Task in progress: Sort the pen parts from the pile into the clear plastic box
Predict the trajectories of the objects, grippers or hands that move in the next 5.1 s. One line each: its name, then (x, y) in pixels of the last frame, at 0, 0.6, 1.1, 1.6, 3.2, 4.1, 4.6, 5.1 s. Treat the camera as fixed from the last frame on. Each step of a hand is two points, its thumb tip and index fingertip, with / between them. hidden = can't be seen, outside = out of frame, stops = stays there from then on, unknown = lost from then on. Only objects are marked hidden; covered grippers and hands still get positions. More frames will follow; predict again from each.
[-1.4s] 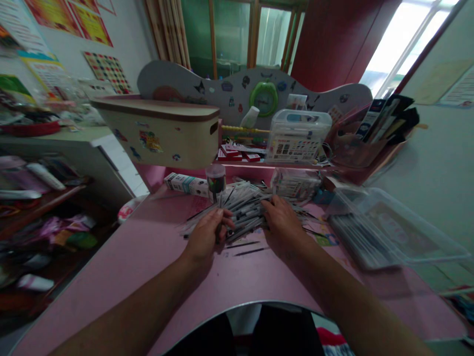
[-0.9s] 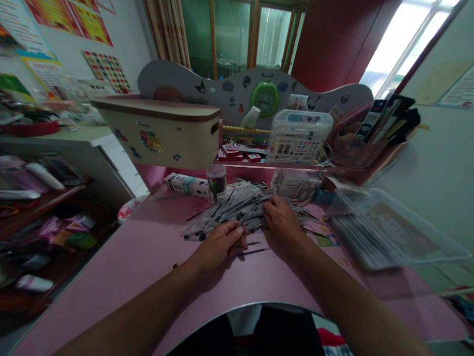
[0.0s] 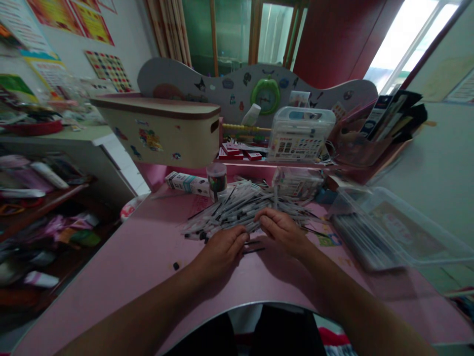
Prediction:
left hand: (250, 236)/(249, 252) (250, 236)/(250, 246) (248, 236)/(251, 247) (248, 241)/(250, 242) (225, 216)/(231, 211) (244, 243)/(253, 239) (239, 231)/(246, 228) (233, 220)/(239, 218)
right hand: (258, 219)/(254, 224) (256, 217)/(254, 224) (254, 221)/(253, 228) (260, 237)/(256, 240) unknown

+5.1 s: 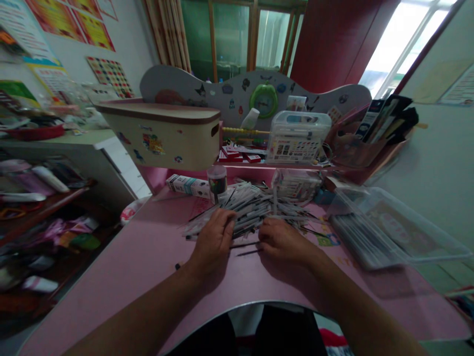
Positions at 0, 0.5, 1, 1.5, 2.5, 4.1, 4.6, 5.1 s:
thin black pen refill: (249, 252) (262, 232) (278, 221) (272, 221) hidden hidden hidden hidden
left hand: (234, 221)/(240, 219) (235, 221)/(241, 218) (234, 222)/(241, 220) (239, 233)/(246, 227) (239, 234)/(245, 209) (244, 238)/(253, 230) stops
right hand: (262, 242)/(262, 245) (276, 244)/(275, 242) (291, 229)/(291, 225) (286, 220)/(285, 217) (253, 234)/(249, 235) (260, 230)/(259, 224) (261, 229)/(261, 232) (262, 228)/(264, 236)

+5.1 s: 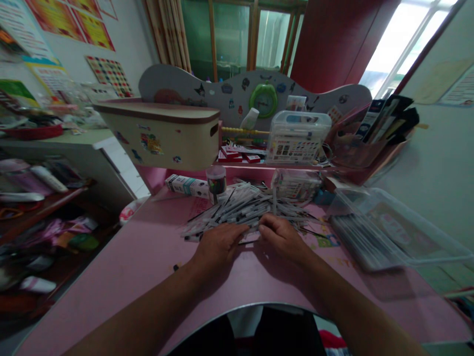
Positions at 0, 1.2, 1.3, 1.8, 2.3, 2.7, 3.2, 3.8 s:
left hand: (243, 241)/(251, 231) (238, 228)/(242, 225) (238, 226)/(240, 223) (237, 219)/(232, 213) (227, 211)/(228, 223) (225, 210)/(225, 218) (231, 215)/(228, 219) (229, 210)/(226, 215)
right hand: (261, 229)/(263, 237) (279, 212)/(277, 216) (282, 218)/(279, 222) (285, 217)/(281, 219) (273, 223)/(270, 225) (246, 242)/(245, 243) (250, 239)/(250, 241) (257, 235)/(257, 236)

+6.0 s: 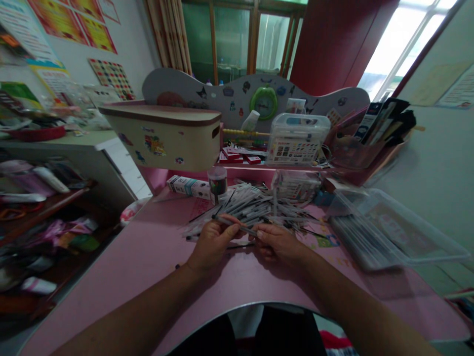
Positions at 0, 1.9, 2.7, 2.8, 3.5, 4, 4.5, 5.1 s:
left hand: (242, 224)/(237, 225) (216, 205)/(217, 202) (220, 209)/(222, 208) (222, 211)/(223, 209) (233, 229)/(237, 226) (234, 228)/(241, 225) (230, 217)/(235, 215) (226, 214)/(231, 210)

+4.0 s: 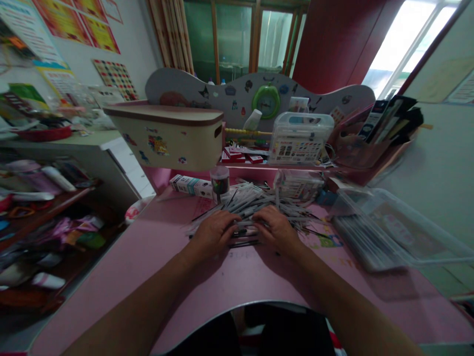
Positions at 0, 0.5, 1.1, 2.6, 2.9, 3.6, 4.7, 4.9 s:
clear pen with dark tip: hidden hidden hidden (264, 216) (294, 195) (275, 201) (258, 228) (257, 223)
left hand: (236, 227)/(243, 225) (232, 217)/(238, 215) (229, 214)/(233, 210) (231, 217)/(232, 214) (242, 228)/(247, 229) unknown
right hand: (256, 223)/(251, 224) (274, 254)/(276, 251) (274, 228)/(271, 229) (267, 227)/(264, 221) (284, 199)/(283, 201) (272, 216)/(267, 203) (274, 231)/(272, 233) (272, 218)/(272, 215)

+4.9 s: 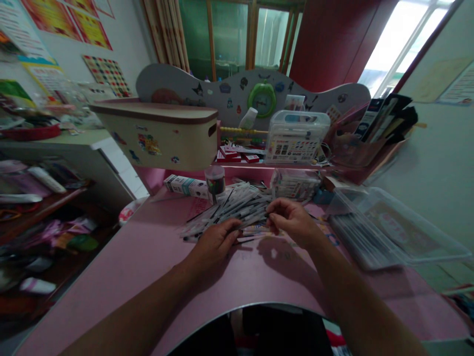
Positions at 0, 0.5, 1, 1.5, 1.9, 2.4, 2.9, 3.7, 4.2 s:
left hand: (241, 232)/(247, 235) (240, 233)/(248, 235) (239, 233)/(247, 235) (240, 234)/(247, 239) (240, 235)/(247, 238) (240, 235)/(246, 239) (239, 235)/(246, 237) (234, 229)/(240, 227) (221, 214)/(228, 212)
right hand: (268, 218)/(268, 215) (265, 221)/(264, 217) (266, 223)/(263, 219) (263, 224)/(262, 224) (262, 220)/(267, 229) (261, 221)/(267, 231) (273, 228)/(268, 216) (271, 228)/(269, 227) (268, 236)/(271, 238)

